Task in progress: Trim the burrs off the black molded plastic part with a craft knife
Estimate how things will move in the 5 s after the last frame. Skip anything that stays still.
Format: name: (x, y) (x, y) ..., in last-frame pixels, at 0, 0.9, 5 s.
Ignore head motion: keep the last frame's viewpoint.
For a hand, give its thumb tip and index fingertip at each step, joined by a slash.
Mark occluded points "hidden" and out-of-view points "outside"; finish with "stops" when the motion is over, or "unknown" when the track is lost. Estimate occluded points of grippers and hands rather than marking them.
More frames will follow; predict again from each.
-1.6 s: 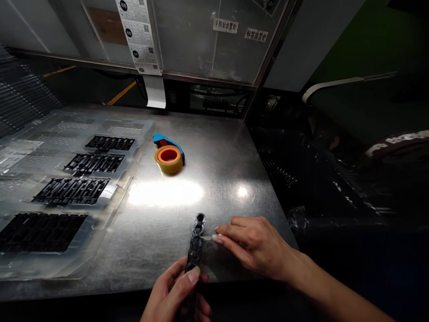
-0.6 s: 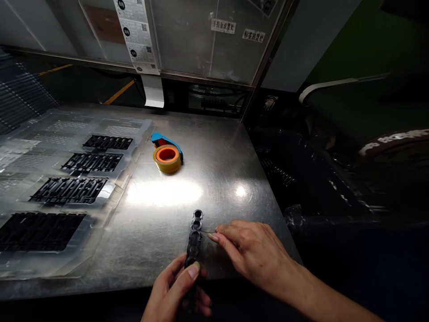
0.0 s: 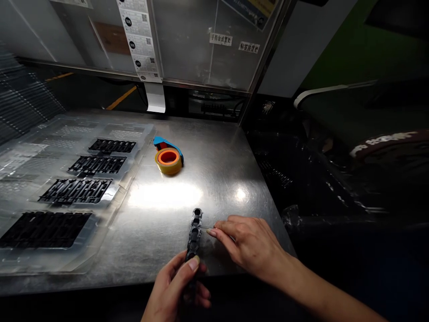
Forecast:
black slotted plastic part: (193, 249) (194, 250) (205, 270)
slim craft knife: (213, 232) (216, 226) (233, 216)
right hand: (213, 230)/(218, 239) (194, 214)/(203, 226) (210, 229)/(222, 239)

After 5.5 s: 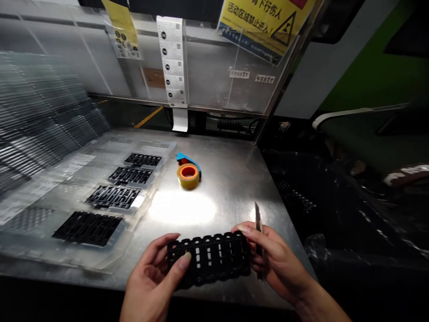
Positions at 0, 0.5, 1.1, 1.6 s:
black slotted plastic part: (209, 259) (208, 261) (198, 265) (187, 246)
slim craft knife: (259, 237) (256, 239) (248, 242) hidden
left hand: (188, 251)/(177, 236) (188, 252)/(175, 237) (170, 253)/(168, 241) (198, 249)/(190, 242)
right hand: (240, 226)/(236, 237) (241, 226)/(233, 235) (220, 250)/(220, 254) unknown

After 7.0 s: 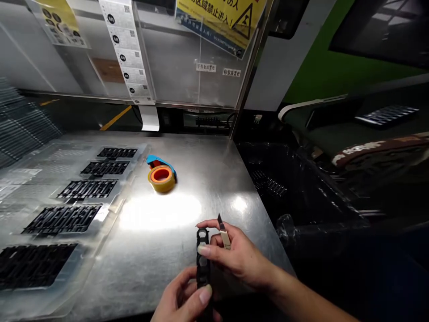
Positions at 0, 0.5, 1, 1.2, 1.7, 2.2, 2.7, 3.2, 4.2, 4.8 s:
black slotted plastic part: (203, 268) (201, 268) (200, 267) (199, 267) (199, 266) (201, 266) (200, 266) (200, 266) (196, 263) (197, 260)
slim craft knife: (225, 238) (226, 237) (216, 244) (217, 245) (218, 245) (219, 246) (230, 236) (220, 239) (210, 251) (216, 276)
right hand: (200, 247)/(197, 229) (216, 226)/(218, 243) (215, 243)/(213, 247) (218, 244)/(215, 246) (218, 244)/(217, 247) (219, 244)/(221, 248) (219, 236)/(226, 242) (204, 230)/(207, 245) (198, 254)/(207, 267) (214, 276)/(229, 288)

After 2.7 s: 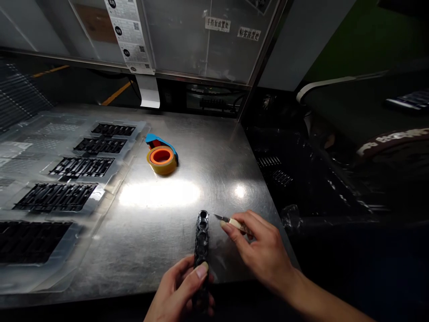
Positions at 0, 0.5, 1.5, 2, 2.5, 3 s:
slim craft knife: (235, 224) (224, 227) (213, 239) (217, 264) (219, 265) (222, 253)
left hand: (205, 260)/(211, 269) (204, 261)/(210, 260) (206, 283)/(207, 255) (205, 279)/(205, 251) stops
right hand: (223, 225)/(229, 230) (207, 217)/(210, 232) (199, 243)/(209, 255) (216, 265)/(231, 277) (219, 267)/(229, 278) (223, 257)/(224, 250)

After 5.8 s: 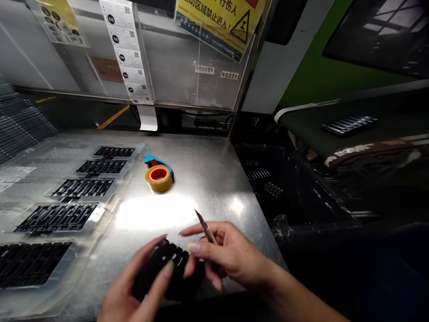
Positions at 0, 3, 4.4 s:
black slotted plastic part: (168, 271) (179, 264) (162, 254)
slim craft knife: (210, 235) (218, 241) (210, 219)
left hand: (162, 254)/(157, 237) (182, 284)/(175, 248) (171, 262)/(165, 269)
right hand: (192, 241)/(186, 239) (196, 223)/(196, 219) (206, 213)/(208, 226)

